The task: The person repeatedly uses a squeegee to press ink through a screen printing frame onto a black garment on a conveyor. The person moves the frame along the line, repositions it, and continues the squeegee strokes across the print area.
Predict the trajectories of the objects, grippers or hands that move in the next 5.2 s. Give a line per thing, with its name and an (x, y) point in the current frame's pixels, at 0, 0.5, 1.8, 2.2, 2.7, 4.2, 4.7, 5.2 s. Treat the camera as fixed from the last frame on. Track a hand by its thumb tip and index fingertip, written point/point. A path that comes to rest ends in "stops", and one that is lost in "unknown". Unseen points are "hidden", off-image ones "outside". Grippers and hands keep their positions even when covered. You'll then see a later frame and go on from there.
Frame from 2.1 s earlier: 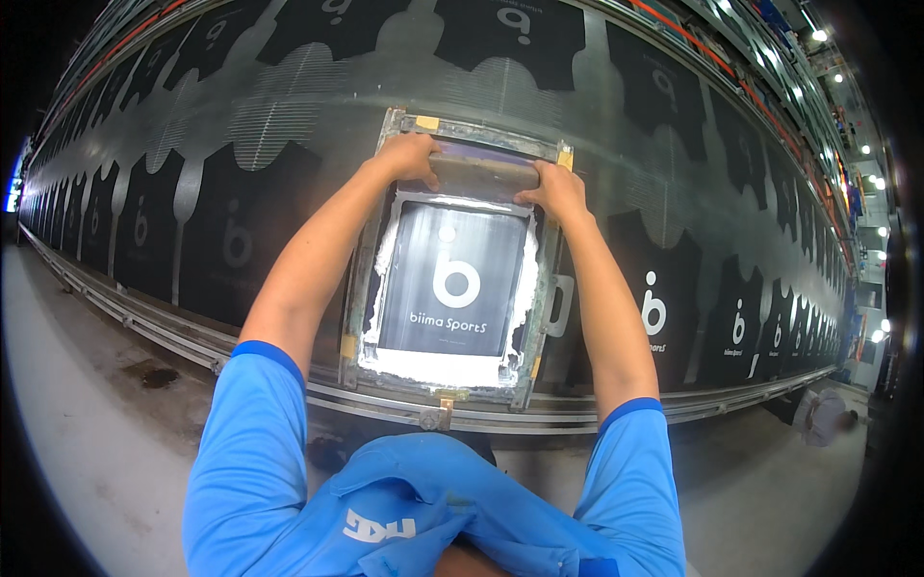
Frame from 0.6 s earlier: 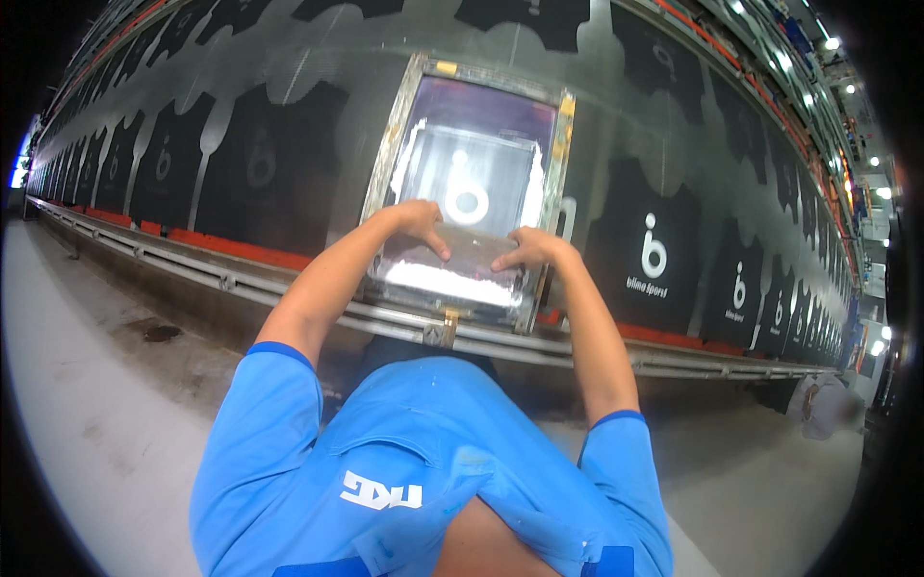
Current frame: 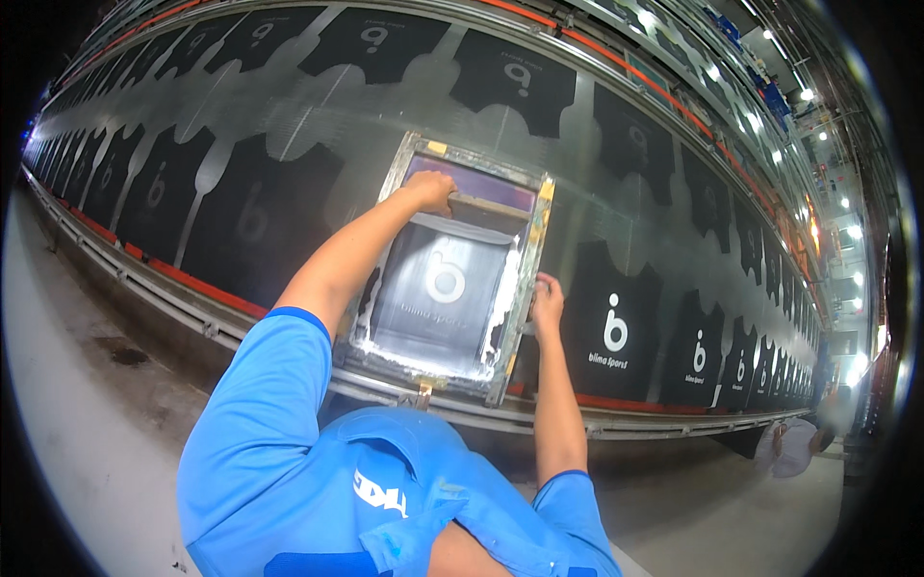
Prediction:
wooden-handled squeegee: (474, 209) (438, 365) (454, 251) (465, 207) (443, 314) (462, 245) (424, 378) (436, 347)
metal screen printing frame: (450, 268) (445, 274) (439, 288) stops
left hand: (445, 220)/(447, 202) (397, 364)/(415, 353) (410, 250)/(418, 240) (419, 217)/(424, 194) (397, 312)/(398, 303) (417, 249)/(421, 229) (387, 373)/(387, 360) (416, 355)/(405, 330)
right hand: (538, 282)/(538, 275) (553, 266)/(554, 259) (526, 294)/(531, 282) (498, 236)/(510, 213) (480, 329)/(492, 320) (496, 264)/(513, 254) (465, 387)/(476, 382) (455, 360)/(482, 346)

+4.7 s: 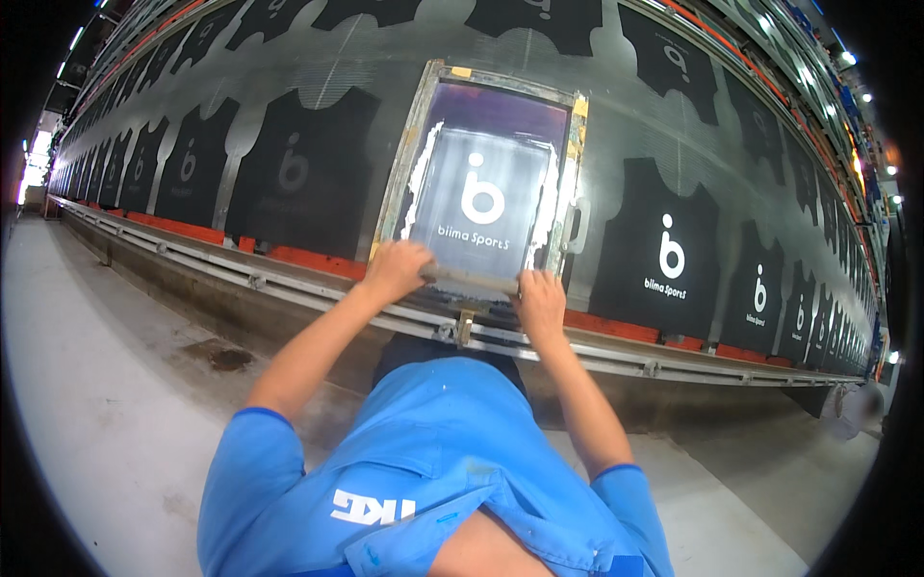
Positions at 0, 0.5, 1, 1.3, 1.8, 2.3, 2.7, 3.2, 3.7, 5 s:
wooden-handled squeegee: (468, 281) (481, 251) (515, 124) (513, 143) (469, 297) (306, 242) (301, 251) (308, 157) (332, 103) (297, 181)
metal screen printing frame: (484, 192) (484, 192) (489, 191) (492, 192) (480, 190) (318, 159) (310, 165) stops
left hand: (428, 277)/(428, 261) (459, 258)/(448, 236) (492, 134)/(486, 109) (479, 151)/(488, 133) (423, 302)/(448, 284) (280, 252)/(277, 235) (267, 256)/(278, 246) (280, 168)/(285, 159) (297, 119)/(305, 105) (263, 192)/(272, 178)
right hand: (510, 292)/(523, 286) (501, 263)/(529, 252) (583, 207)/(587, 203) (586, 201)/(590, 196) (594, 175)/(593, 170) (413, 155)/(419, 151) (402, 159)/(410, 156) (381, 170)/(395, 161) (357, 113)/(373, 96) (326, 186)/(330, 175)

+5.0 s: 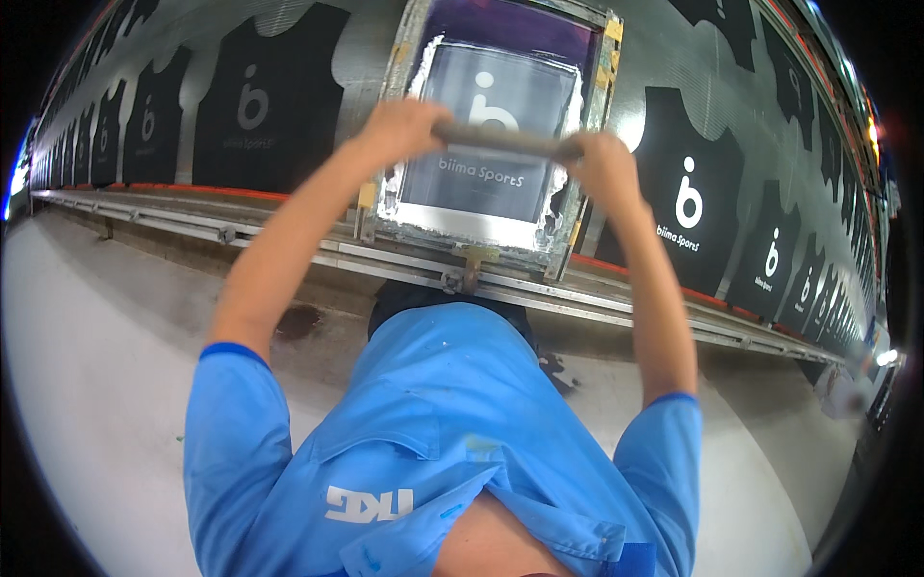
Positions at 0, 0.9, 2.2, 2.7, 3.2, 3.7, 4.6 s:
wooden-handled squeegee: (504, 141) (520, 69) (517, 68) (519, 59) (492, 241) (472, 195) (489, 154)
metal screen printing frame: (494, 127) (494, 127) (494, 127) (492, 113) (493, 123) (470, 102) (491, 112)
left hand: (434, 147)/(440, 125) (460, 69)/(465, 50) (498, 78)/(474, 48) (483, 69)/(486, 47) (444, 254)/(466, 231) (442, 204)/(421, 185) (440, 171)/(442, 158)
right hand: (561, 163)/(562, 148) (559, 95)/(583, 85) (623, 126)/(637, 115) (603, 135)/(603, 128) (635, 117)/(632, 112) (591, 105)/(584, 99) (595, 114)/(593, 107)

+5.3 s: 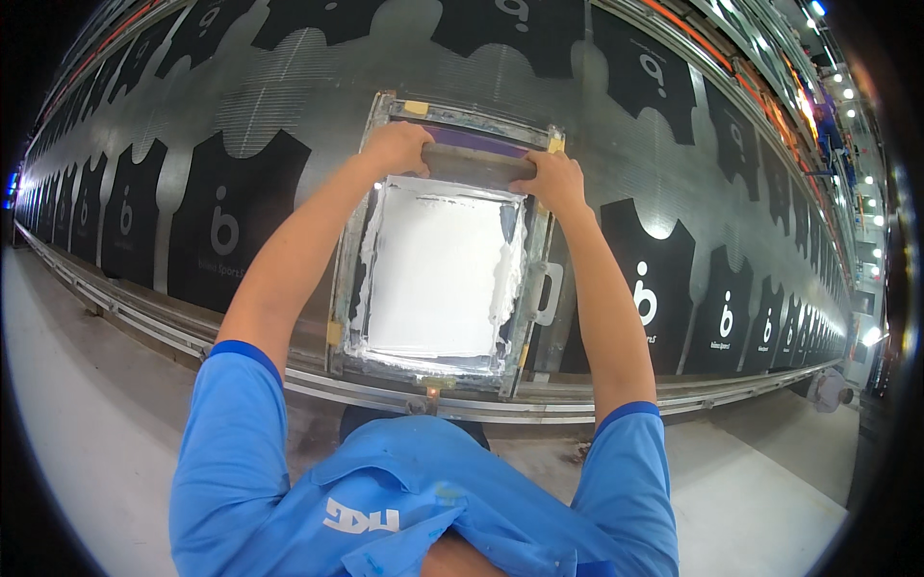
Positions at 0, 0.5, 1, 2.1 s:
wooden-handled squeegee: (475, 166) (458, 259) (430, 375) (479, 175)
left hand: (421, 172)/(423, 150) (406, 259)/(407, 245) (379, 372)/(394, 360) (425, 181)/(425, 157)
right hand: (513, 187)/(527, 162) (498, 276)/(516, 262) (488, 394)/(480, 374) (517, 195)/(534, 177)

